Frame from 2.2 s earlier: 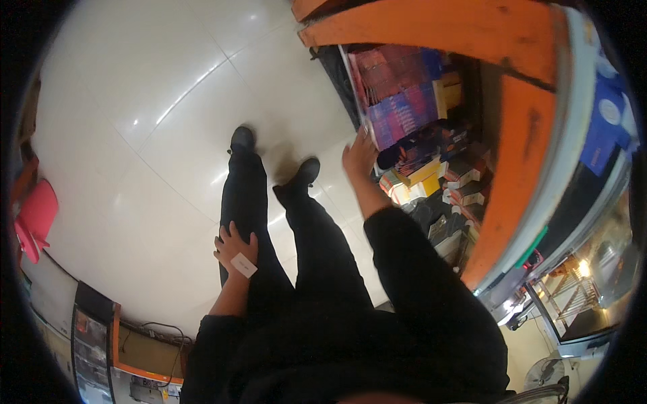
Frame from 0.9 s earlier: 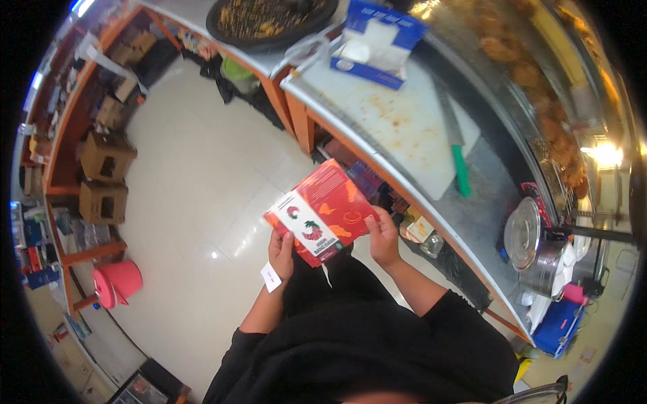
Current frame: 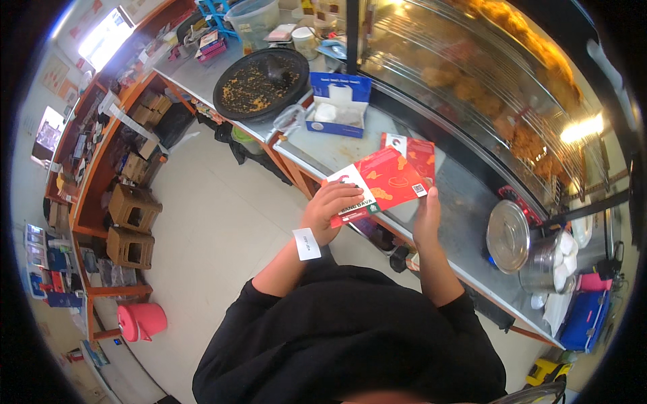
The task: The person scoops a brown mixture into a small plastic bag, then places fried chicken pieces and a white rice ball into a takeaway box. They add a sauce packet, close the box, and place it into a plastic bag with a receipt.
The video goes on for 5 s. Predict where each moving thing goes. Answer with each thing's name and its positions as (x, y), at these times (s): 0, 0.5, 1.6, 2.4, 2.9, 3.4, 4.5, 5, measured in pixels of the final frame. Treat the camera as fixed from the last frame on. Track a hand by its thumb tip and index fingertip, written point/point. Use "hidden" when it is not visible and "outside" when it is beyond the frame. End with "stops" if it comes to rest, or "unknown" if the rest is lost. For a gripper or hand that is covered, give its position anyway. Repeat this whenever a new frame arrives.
red takeaway box: (376, 187) (249, 125) (236, 120) (277, 131) (258, 117) (231, 144) (242, 196) (245, 184)
sliding glass door with red handle: (455, 96) (455, 96) (455, 96) (455, 96) (439, 51) (460, 41) stops
left hand: (354, 212)/(360, 198) (243, 121)/(233, 115) (222, 98)/(243, 94) (277, 102)/(295, 92) (249, 90)/(263, 92) (223, 137)/(227, 141) (223, 189)/(224, 192) (224, 179)/(226, 177)
right hand: (419, 185)/(410, 179) (266, 155)/(259, 149) (295, 105)/(301, 104) (302, 56)/(327, 34) (367, 37)/(383, 41) (401, 54)/(415, 36) (441, 6)/outside outside

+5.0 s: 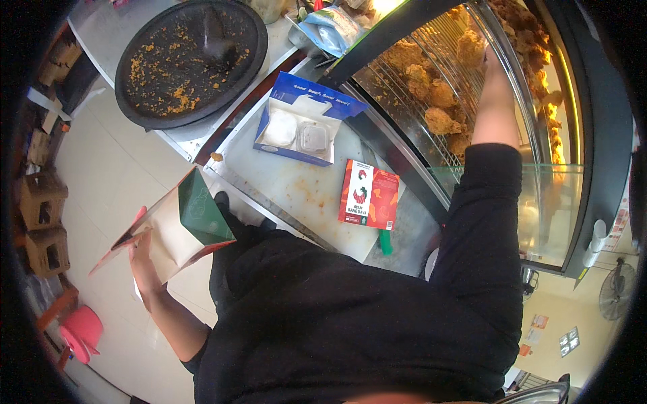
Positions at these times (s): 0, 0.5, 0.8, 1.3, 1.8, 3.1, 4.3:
red takeaway box: (172, 227) (129, 202) (94, 156) (73, 135) (73, 131) (78, 116) (69, 121)
fried chicken piece: (470, 48) (473, 86) (294, 41) (174, 61) stops
fried chicken piece: hidden (459, 128) (321, 124) (199, 98) stops
black stone pestle: (215, 38) (215, 38) (215, 38) (206, 19) (232, 13) (143, 16) outside
left hand: (144, 230)/(143, 216) (117, 216)/(120, 209) (84, 165)/(91, 160) (62, 140)/(67, 138) (61, 134)/(67, 132) (67, 116)/(72, 117) (64, 125)/(67, 125)
right hand: (493, 29)/(501, 23) (479, 99)/(481, 87) (310, 60)/(319, 27) (190, 27)/(208, 19) (228, 4)/outside (170, 16)/outside (142, 18)/outside

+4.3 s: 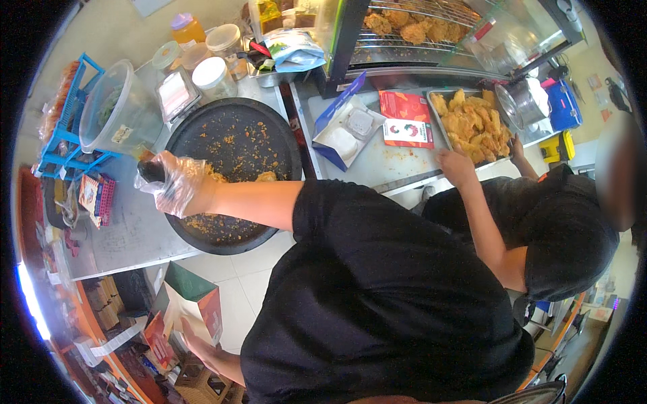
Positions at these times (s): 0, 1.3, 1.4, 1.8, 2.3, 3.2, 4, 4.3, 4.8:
red takeaway box: (187, 313) (186, 292) (188, 287) (190, 258) (183, 246) (139, 202) stops
red takeaway box: (406, 119) (406, 119) (406, 119) (406, 119) (406, 119) (406, 119) (414, 113) (432, 102) (335, 150)
fried chicken piece: (214, 177) (217, 199) (218, 194) (212, 169) (199, 251) (148, 205) stops
fried chicken piece: (265, 178) (265, 178) (265, 178) (265, 178) (265, 178) (285, 162) (495, 138) (485, 127) (402, 149)
black stone pestle: (162, 174) (232, 141) stops
left hand: (188, 320)/(186, 317) (190, 310)/(196, 303) (190, 306)/(195, 299) (188, 280)/(190, 281) (183, 276)/(184, 270) (159, 227)/(142, 241) (395, 132)/(385, 126) (394, 136)/(391, 130) (310, 186)/(298, 173)
right hand: (163, 197)/(160, 167) (235, 209)/(205, 201) (237, 207)/(210, 200) (196, 184)/(189, 172) (197, 253)/(185, 233) (276, 157)/(262, 144) (510, 125)/(490, 109) (499, 117)/(478, 103) (402, 131)/(365, 122)

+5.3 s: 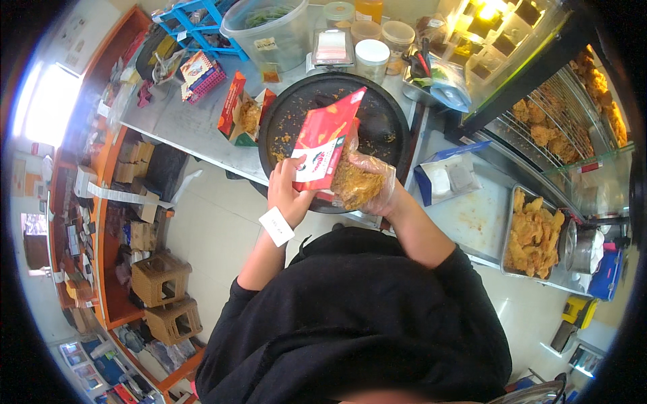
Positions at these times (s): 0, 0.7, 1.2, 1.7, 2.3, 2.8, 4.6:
red takeaway box: (326, 143) (313, 140) (300, 137) (310, 133) (315, 145) stops
fried chicken piece: (354, 182) (332, 143) (327, 140) (336, 137) stops
white wrapped rice ball: hidden hidden hidden hidden hidden (591, 247) (307, 155)
left hand: (319, 185)/(303, 158) (297, 171)/(301, 161) (282, 151)/(288, 159) (321, 160)/(273, 138) (532, 254)/(555, 225) (584, 248)/(595, 237) (308, 212)/(300, 182)
right hand: (358, 154)/(330, 151) (337, 127)/(336, 123) (324, 156)/(331, 146) (427, 155)/(444, 143) (565, 237)/(582, 235) (588, 244)/(595, 240) (300, 156)/(302, 133)

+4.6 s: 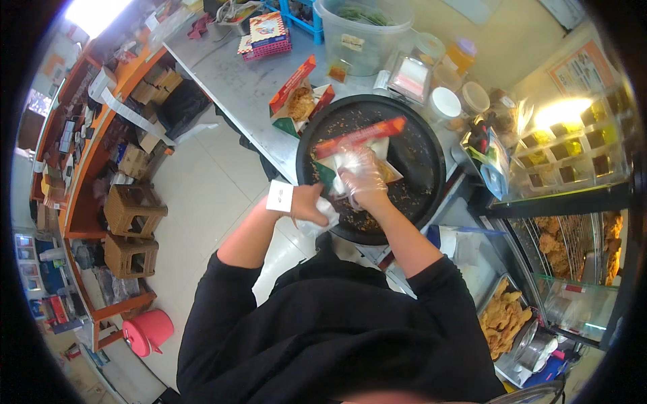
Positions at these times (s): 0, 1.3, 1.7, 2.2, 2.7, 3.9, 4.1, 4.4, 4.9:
red takeaway box: (300, 100) (293, 89) (302, 84) stops
white wrapped rice ball: (321, 215) (268, 90) (291, 89) (288, 97) (285, 105) stops
checkered pink and blue meal box: (268, 29) (268, 29) (268, 29) (268, 29) (268, 29) (268, 29) (268, 29) (268, 29) (224, 24)
checkered pink and blue meal box: (263, 47) (263, 47) (263, 47) (263, 47) (263, 47) (269, 38) (272, 40) (282, 38) (345, 16)
left hand: (322, 221)/(323, 187) (285, 97)/(270, 82) (292, 101)/(293, 80) (299, 109)/(301, 88) (236, 61)/(238, 66) (239, 58)/(234, 59) (244, 59)/(240, 53) (248, 52)/(244, 48) (208, 38)/(205, 37)
right hand: (340, 167)/(350, 145) (302, 105)/(293, 100) (323, 105)/(309, 107) (316, 102)/(307, 101) (432, 156)/(426, 126) (497, 227)/(500, 213) (493, 230)/(501, 214) (518, 252)/(529, 238) (504, 352)/(506, 352)

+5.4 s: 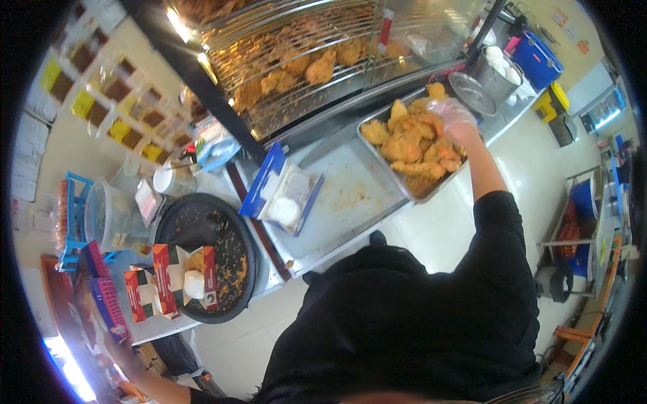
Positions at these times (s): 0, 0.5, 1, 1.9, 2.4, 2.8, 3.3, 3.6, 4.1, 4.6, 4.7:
checkered pink and blue meal box: (107, 308) (351, 184) (362, 173) (377, 173) (375, 171) (373, 171) (375, 170) (376, 169) (381, 164) stops
small fried chicken piece: hidden hidden hidden hidden hidden hidden (449, 123) (450, 159) stops
thin fried chicken strip: hidden hidden hidden hidden hidden hidden hidden hidden (467, 133) (425, 151) (425, 151)
left hand: (110, 330)/(111, 322) (318, 221)/(315, 216) (358, 202)/(342, 192) (381, 207)/(351, 189) (358, 181)/(348, 183) (357, 182)/(349, 176) (360, 180)/(350, 174) (356, 183)/(348, 178) (364, 170)/(359, 171) (369, 171)/(359, 174) (364, 173)/(357, 177)
right hand: (440, 116)/(433, 107) (426, 111)/(424, 108) (390, 142)/(388, 141) (417, 128)/(411, 122) (430, 129)/(430, 125) (432, 130)/(429, 120) (432, 130)/(429, 118) (466, 117)/(466, 112) (452, 128)/(454, 128) (413, 134)/(414, 131) (413, 136)/(412, 135)

